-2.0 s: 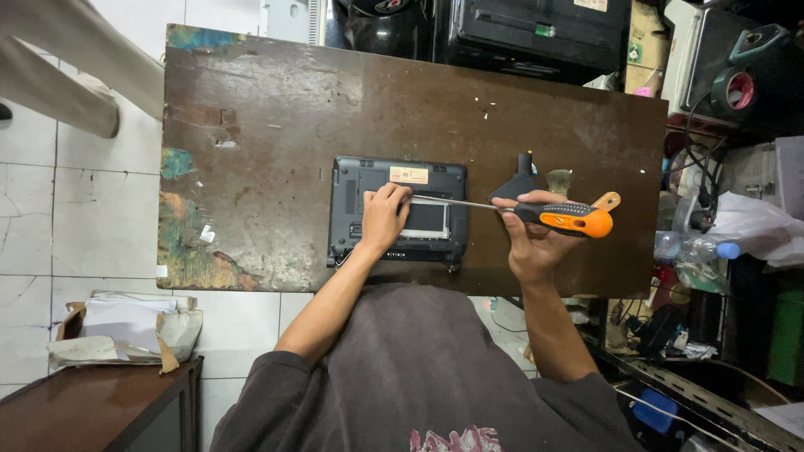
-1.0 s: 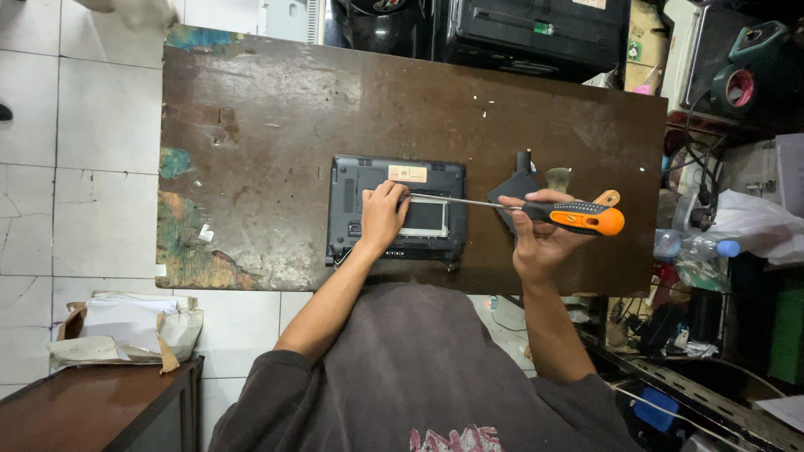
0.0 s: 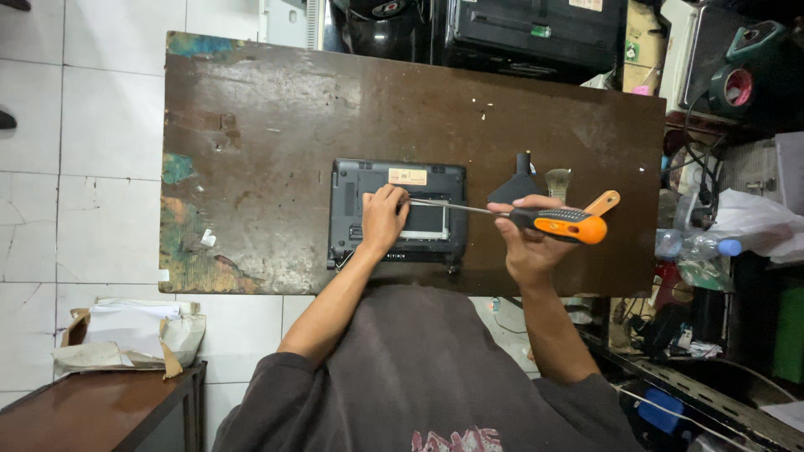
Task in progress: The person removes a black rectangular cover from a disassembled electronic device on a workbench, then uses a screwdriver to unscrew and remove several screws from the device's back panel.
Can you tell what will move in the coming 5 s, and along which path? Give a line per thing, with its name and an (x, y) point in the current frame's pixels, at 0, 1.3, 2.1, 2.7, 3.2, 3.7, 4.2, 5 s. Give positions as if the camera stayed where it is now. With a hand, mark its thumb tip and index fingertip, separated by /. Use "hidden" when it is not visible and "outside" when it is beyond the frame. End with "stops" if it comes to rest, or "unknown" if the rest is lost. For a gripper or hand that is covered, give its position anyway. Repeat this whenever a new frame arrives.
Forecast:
long screwdriver with orange and black handle: (521, 217) (508, 215) (549, 220) (591, 223) (598, 222) (608, 220) (616, 209) (585, 222)
left hand: (408, 205)/(407, 201) (408, 203)/(408, 201) (411, 199)/(414, 196) (409, 199)/(406, 196) (412, 202)/(410, 198) (415, 205)/(416, 204) (423, 213)/(425, 213) (423, 216)/(425, 211)
right hand: (499, 216)/(554, 205) (490, 216)/(540, 204) (528, 216)/(590, 213) (586, 220)/(646, 219) (594, 222)/(665, 218) (608, 223)/(662, 210) (619, 221)/(678, 175) (493, 220)/(485, 214)

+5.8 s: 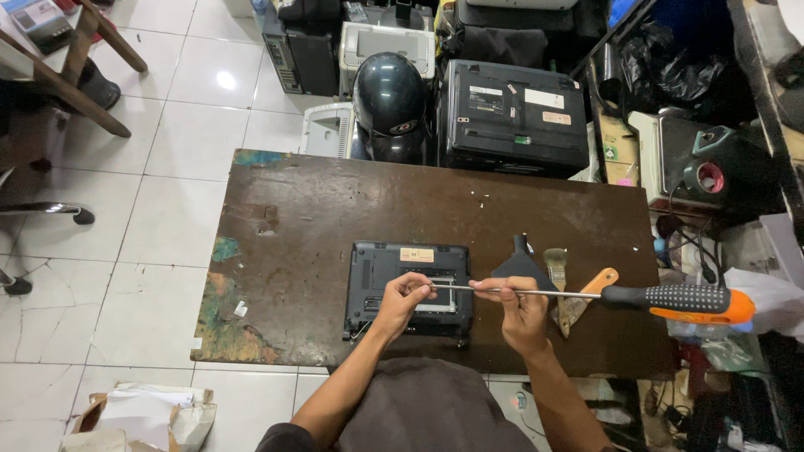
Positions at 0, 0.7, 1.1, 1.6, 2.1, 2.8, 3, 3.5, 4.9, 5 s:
long screwdriver with orange and black handle: (613, 296) (529, 269) (496, 258) (493, 254) (490, 252) (489, 250) (487, 249) (488, 247) (481, 259) (477, 259)
left hand: (430, 288)/(431, 282) (413, 278)/(416, 259) (419, 287)/(417, 262) (418, 287)/(418, 264) (418, 287)/(418, 266) (417, 280)/(416, 272) stops
right hand: (507, 286)/(499, 285) (462, 265)/(459, 266) (441, 262)/(441, 266) (443, 259)/(442, 264) (440, 259)/(440, 265) (440, 258)/(439, 262) (439, 257)/(439, 262) (440, 256)/(440, 262) (433, 262)/(435, 264) (432, 263)/(434, 266)

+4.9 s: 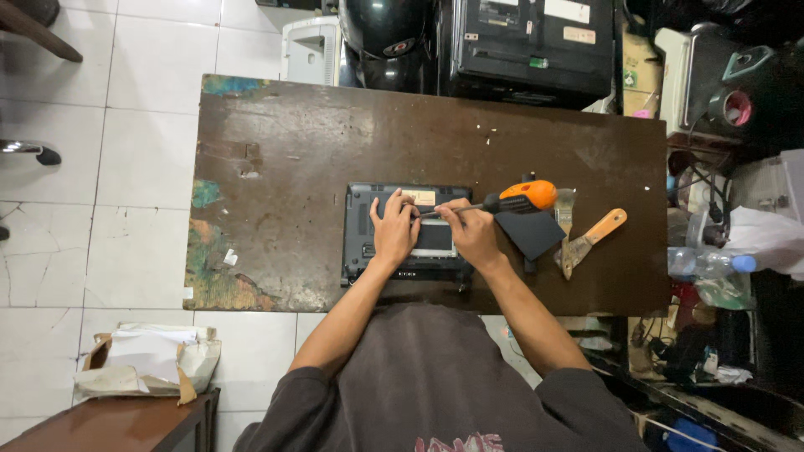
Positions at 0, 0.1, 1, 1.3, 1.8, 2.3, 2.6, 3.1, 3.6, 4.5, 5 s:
long screwdriver with orange and black handle: (490, 203) (486, 203) (459, 188) (482, 198) (521, 206) (552, 220) (555, 224) (555, 224) (563, 224) stops
right hand: (437, 207)/(439, 210) (436, 209)/(438, 211) (427, 206)/(433, 211) (433, 205)/(441, 210) (450, 205)/(457, 211) (473, 210)/(477, 222) (479, 213)/(484, 224) (479, 213)/(484, 224) (488, 213)/(488, 220) stops

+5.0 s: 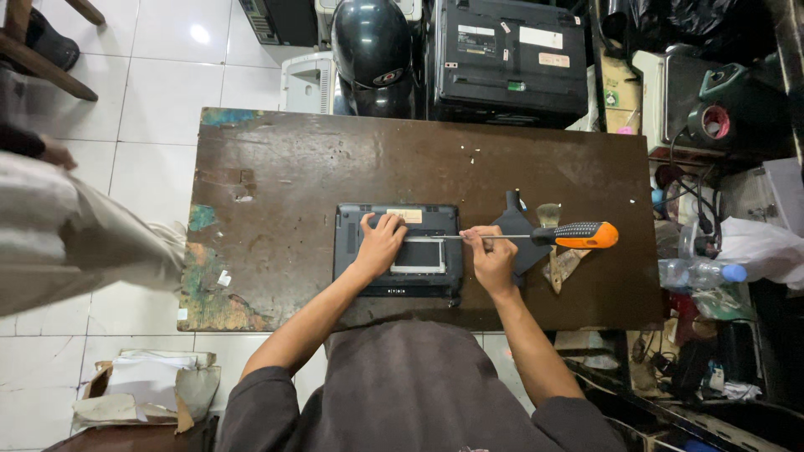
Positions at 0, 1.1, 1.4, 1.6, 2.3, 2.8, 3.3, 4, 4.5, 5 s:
long screwdriver with orange and black handle: (541, 236) (545, 239) (547, 238) (549, 238) (552, 241) (552, 241) (553, 242) (563, 249) (607, 260) (628, 270)
left hand: (400, 235)/(402, 234) (402, 238)/(404, 237) (404, 244)/(405, 231) (406, 243)/(402, 233) (405, 238)/(402, 237) (403, 240)/(402, 240) (406, 240)/(402, 235) (405, 237)/(406, 233) (421, 230)/(428, 225) (424, 227)/(427, 223)
right hand: (470, 229)/(472, 238) (473, 230)/(476, 237) (471, 228)/(475, 236) (471, 228)/(474, 236) (473, 229)/(476, 238) (472, 231)/(475, 239) (475, 231)/(475, 237) (482, 232)/(480, 237) (505, 236)/(500, 239) (521, 239)/(518, 241)

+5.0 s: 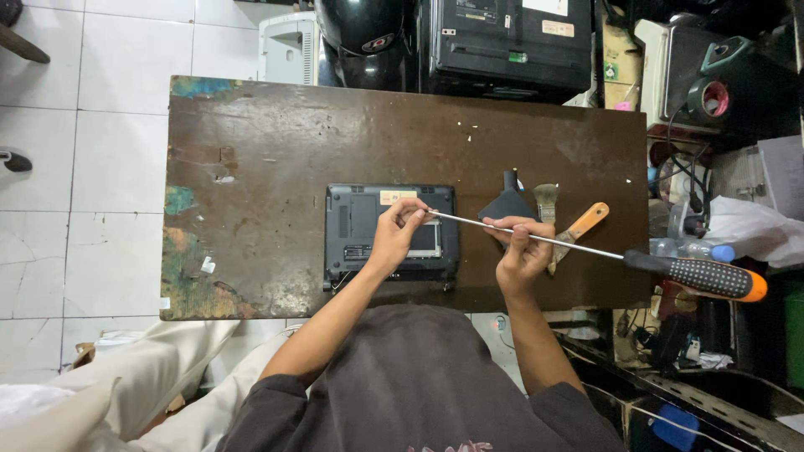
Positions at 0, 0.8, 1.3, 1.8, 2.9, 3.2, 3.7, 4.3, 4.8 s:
long screwdriver with orange and black handle: (637, 260) (646, 280) (627, 266) (610, 244) (545, 218) (542, 219) (540, 215) (526, 215) (496, 201)
left hand: (422, 211)/(426, 206) (429, 211)/(432, 205) (430, 218)/(434, 209) (411, 223)/(413, 200) (415, 233)/(418, 209) (416, 233)/(419, 214) (415, 231)/(421, 217) (423, 221)/(420, 217) (423, 219)/(420, 215)
right hand: (528, 228)/(524, 229) (530, 237)/(524, 235) (515, 230)/(511, 226) (508, 220)/(504, 214) (471, 210)/(468, 209) (469, 209)/(466, 208) (468, 209)/(466, 208) (456, 208)/(456, 210) (440, 204)/(444, 209)

